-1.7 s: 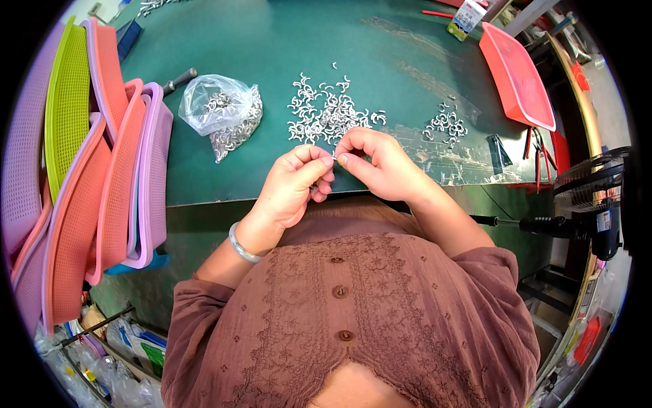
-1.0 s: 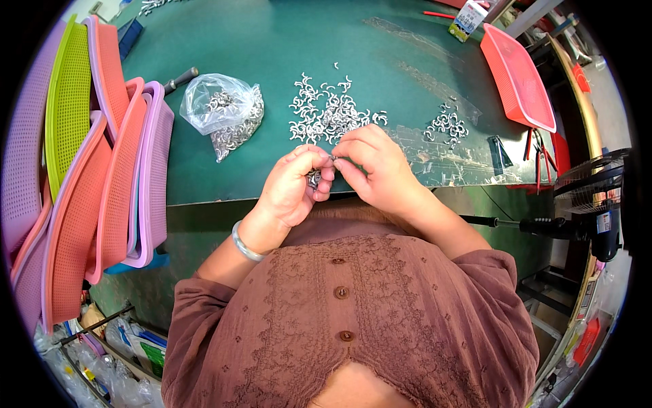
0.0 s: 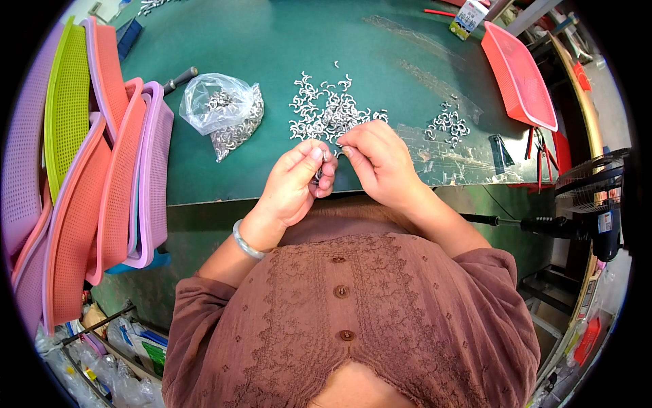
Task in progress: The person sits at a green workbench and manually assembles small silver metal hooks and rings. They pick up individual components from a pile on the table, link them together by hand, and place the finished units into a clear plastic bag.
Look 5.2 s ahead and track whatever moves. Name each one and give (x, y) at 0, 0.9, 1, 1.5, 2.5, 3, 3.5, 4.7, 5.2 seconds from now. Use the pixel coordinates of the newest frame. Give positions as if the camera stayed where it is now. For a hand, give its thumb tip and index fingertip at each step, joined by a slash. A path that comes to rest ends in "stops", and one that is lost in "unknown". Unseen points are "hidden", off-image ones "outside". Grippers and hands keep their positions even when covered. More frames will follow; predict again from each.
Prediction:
handful of small silver hooks: (317, 176) (304, 169) (303, 170) (303, 175) (310, 175) (321, 178) (319, 172) (318, 180) (314, 181)
small curved silver hook: hidden hidden hidden hidden (331, 143) (333, 144) (333, 147) (336, 152) (340, 153)
left hand: (317, 146)/(324, 156) (300, 144)/(307, 152) (304, 143)/(310, 151) (313, 150)/(316, 153) (318, 144)/(326, 150) (331, 146)/(337, 153) (323, 144)/(330, 154) (328, 151)/(330, 154) (332, 152)/(337, 154)
right hand: (343, 153)/(342, 149) (338, 163)/(338, 156) (337, 160)/(338, 155) (336, 157)/(336, 152) (338, 142)/(335, 141) (338, 137)/(330, 142) (343, 147)/(337, 142) (342, 158)/(342, 152) (343, 161)/(342, 150)

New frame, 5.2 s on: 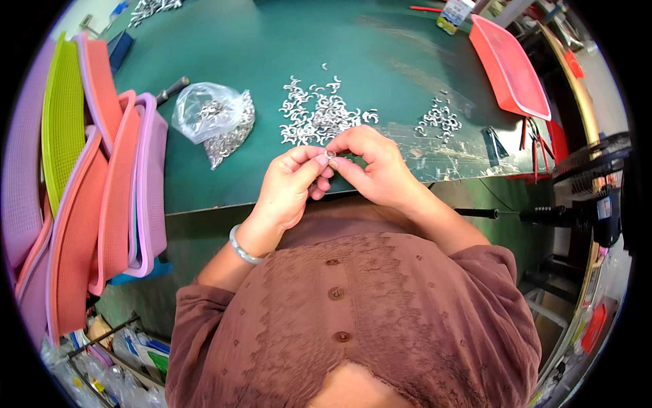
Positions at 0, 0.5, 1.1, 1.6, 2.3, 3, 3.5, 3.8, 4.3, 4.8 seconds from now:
handful of small silver hooks: (306, 184) (301, 185) (292, 184) (291, 186) (292, 188) (285, 190) (288, 190) (293, 192) (296, 194) (302, 187)
small curved silver hook: (326, 171) (326, 171) (326, 171) (326, 171) (326, 171) (326, 171) (325, 171) (327, 167) (325, 163) (308, 165)
left hand: (322, 155)/(327, 156) (311, 158)/(322, 159) (296, 160)/(308, 160) (296, 162)/(308, 161) (296, 162)/(308, 162) (284, 165)/(297, 163) (283, 166)/(298, 164) (293, 168)/(305, 165) (302, 168)/(310, 165) (303, 161)/(312, 163)
right hand: (333, 162)/(332, 152) (413, 144)/(416, 142) (424, 137)/(425, 135) (423, 136)/(425, 134) (419, 140)/(422, 136) (400, 103)/(401, 96) (334, 176)/(334, 173) (334, 169)/(334, 165) (332, 170)/(332, 165) (336, 148)/(324, 132)

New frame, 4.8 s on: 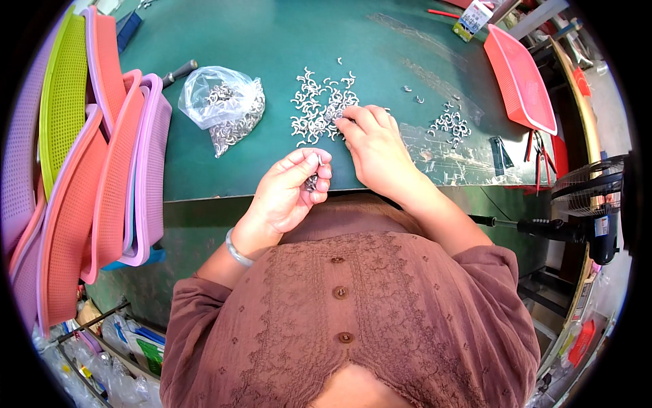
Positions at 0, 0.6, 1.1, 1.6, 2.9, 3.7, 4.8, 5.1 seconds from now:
handful of small silver hooks: (311, 182) (303, 171) (313, 177) (314, 177) (311, 175) (304, 166) (307, 174) (304, 172)
small curved silver hook: hidden (346, 153) (332, 151) (323, 154) hidden hidden hidden hidden
left hand: (314, 154)/(323, 158) (295, 148)/(309, 154) (318, 150)/(327, 155) (318, 149)/(328, 154) (319, 149)/(322, 145) (300, 146)/(308, 148) (315, 146)/(323, 155) (309, 143)/(319, 147)
right hand: (348, 144)/(338, 127) (348, 155)/(346, 148) (342, 158)/(339, 152) (350, 159)/(347, 151) (337, 154)/(339, 151) (345, 158)/(344, 152) (336, 154)/(331, 145) (339, 165)/(335, 154)

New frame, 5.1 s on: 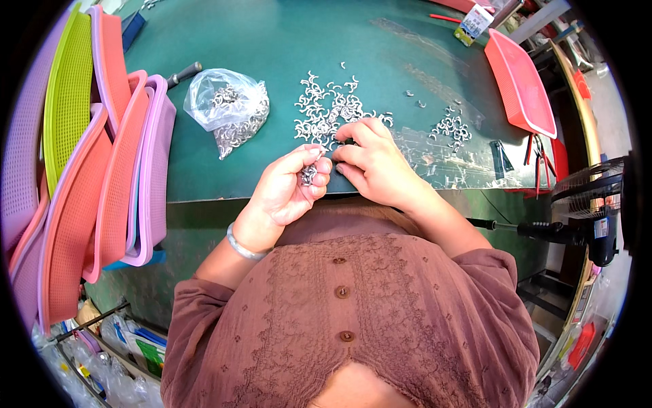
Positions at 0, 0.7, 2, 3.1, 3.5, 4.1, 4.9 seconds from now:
left hand: (313, 146)/(322, 150) (304, 161)/(313, 164) (229, 80)/(230, 76) (251, 103)/(257, 83) (306, 147)/(318, 123) (298, 164)/(308, 139) (301, 166)/(304, 145)
right hand: (341, 168)/(338, 157) (348, 164)/(345, 157) (372, 153)/(366, 148) (348, 145)/(333, 122) (349, 135)/(334, 115) (348, 130)/(331, 112) (326, 120)/(325, 119)

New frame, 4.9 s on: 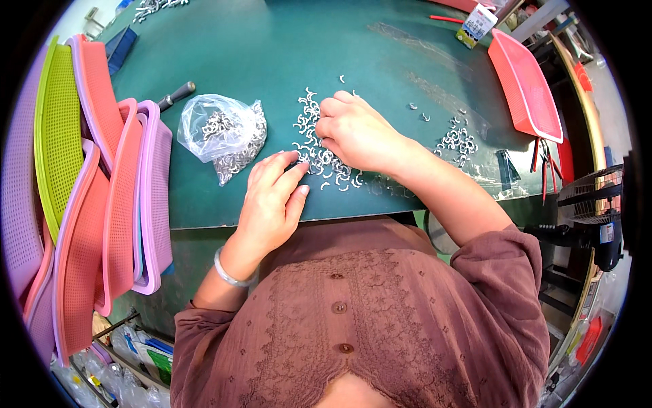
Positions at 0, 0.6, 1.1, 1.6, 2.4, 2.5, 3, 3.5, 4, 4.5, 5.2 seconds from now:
right hand: (326, 138)/(326, 137) (360, 126)/(362, 124) (328, 134)/(328, 135) (331, 142)/(321, 142) (384, 135)/(383, 132) (417, 130)/(415, 128) (406, 153)/(392, 144) (377, 157)/(351, 140) (369, 164)/(352, 154) (347, 168)/(339, 163) (357, 179)/(353, 174)

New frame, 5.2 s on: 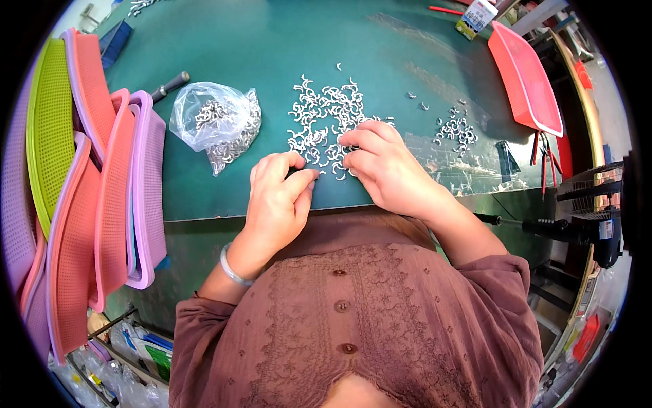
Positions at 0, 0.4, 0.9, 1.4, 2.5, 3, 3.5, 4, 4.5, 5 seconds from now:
left hand: (304, 184)/(313, 173) (309, 190)/(318, 177) (307, 190)/(316, 173) (306, 192)/(324, 173) (304, 184)/(324, 161) (305, 186)/(323, 167) (319, 190)/(327, 181) (327, 191)/(334, 181) (326, 179)/(340, 180) (325, 182)/(338, 181)
right hand: (355, 168)/(350, 163) (361, 182)/(350, 175) (361, 183)/(339, 172) (381, 170)/(361, 162) (371, 173)/(358, 167) (358, 180)/(358, 174) (358, 179)/(359, 173) (359, 178)/(359, 170) (353, 185)/(354, 174) (355, 181)/(354, 174)

